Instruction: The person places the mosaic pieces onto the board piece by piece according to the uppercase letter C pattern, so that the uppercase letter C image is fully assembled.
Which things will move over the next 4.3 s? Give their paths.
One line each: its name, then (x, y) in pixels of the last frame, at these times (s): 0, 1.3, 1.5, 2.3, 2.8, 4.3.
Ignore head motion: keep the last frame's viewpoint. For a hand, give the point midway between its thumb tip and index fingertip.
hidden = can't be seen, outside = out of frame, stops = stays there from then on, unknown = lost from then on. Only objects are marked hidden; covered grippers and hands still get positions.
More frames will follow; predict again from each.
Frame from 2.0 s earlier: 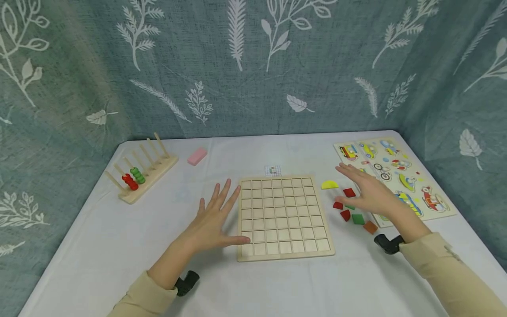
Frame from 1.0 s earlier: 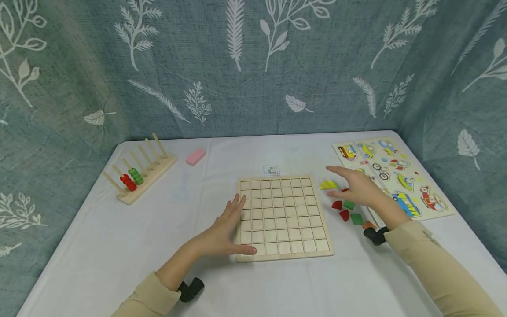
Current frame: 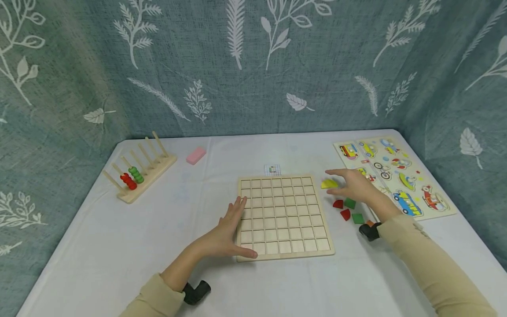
yellow quarter-circle mosaic piece: (325, 184) (325, 184) (325, 185) (325, 185) (325, 185) (306, 185)
right hand: (314, 181) (314, 183) (315, 183) (315, 183) (314, 184) (296, 185)

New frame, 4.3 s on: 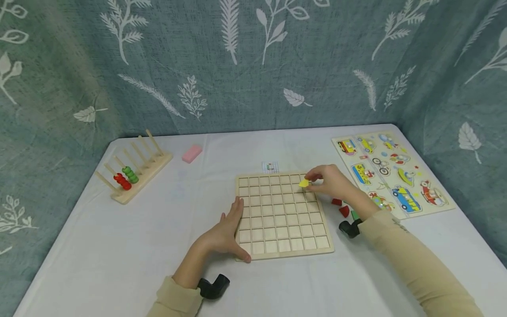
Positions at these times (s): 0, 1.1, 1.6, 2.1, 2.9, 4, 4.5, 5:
yellow quarter-circle mosaic piece: (304, 183) (286, 184) (277, 186) (270, 187) (266, 189) stops
right hand: (294, 183) (277, 184) (268, 185) (261, 187) (257, 189) (257, 190) (257, 189) (260, 185)

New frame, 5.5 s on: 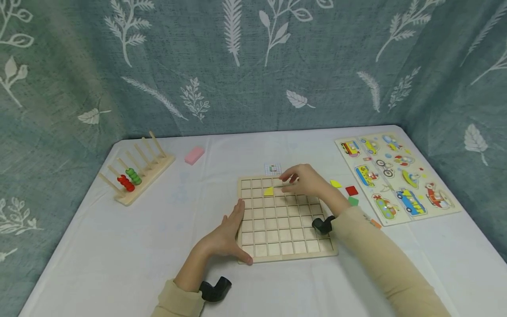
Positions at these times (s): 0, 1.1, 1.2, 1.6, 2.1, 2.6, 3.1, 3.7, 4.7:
right hand: (270, 184) (306, 178) (310, 178) (321, 181) (332, 184) (337, 187) stops

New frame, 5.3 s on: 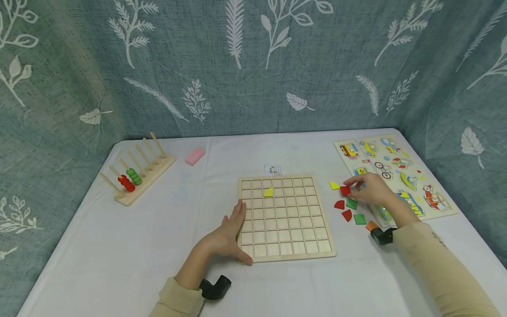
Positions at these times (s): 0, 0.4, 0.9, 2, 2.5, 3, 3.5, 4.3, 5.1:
red square mosaic piece: (345, 190) (337, 189) (327, 189) (311, 190) (304, 190) (297, 190) (291, 191) (281, 191) (278, 191)
right hand: (333, 189) (325, 187) (315, 187) (300, 187) (293, 187) (286, 188) (280, 189) (271, 190) (267, 191)

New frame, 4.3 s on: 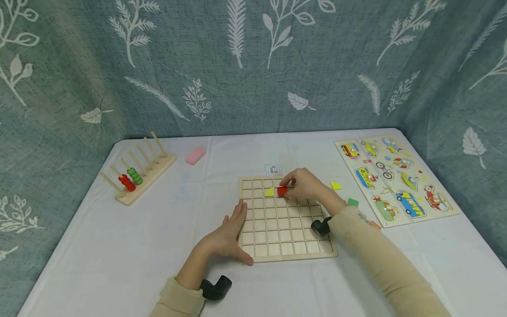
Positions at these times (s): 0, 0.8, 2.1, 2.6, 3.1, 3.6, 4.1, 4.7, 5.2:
right hand: (272, 190) (268, 191) (273, 188) (283, 186) (293, 184) (302, 184) (310, 185) (317, 185) (320, 186)

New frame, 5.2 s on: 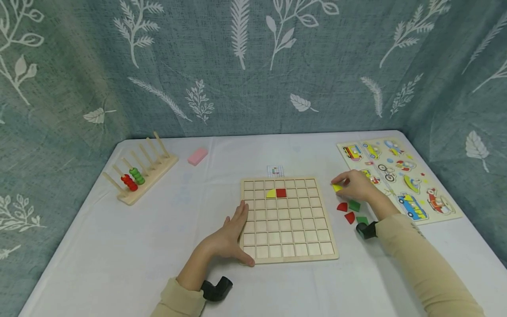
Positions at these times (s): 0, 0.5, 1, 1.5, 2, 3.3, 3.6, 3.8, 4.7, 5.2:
yellow quarter-circle mosaic piece: (337, 188) (337, 188) (333, 189) (323, 190) (315, 189) (296, 189) (293, 191) stops
right hand: (322, 188) (322, 188) (318, 189) (308, 189) (300, 188) (282, 189) (280, 190) (278, 191) stops

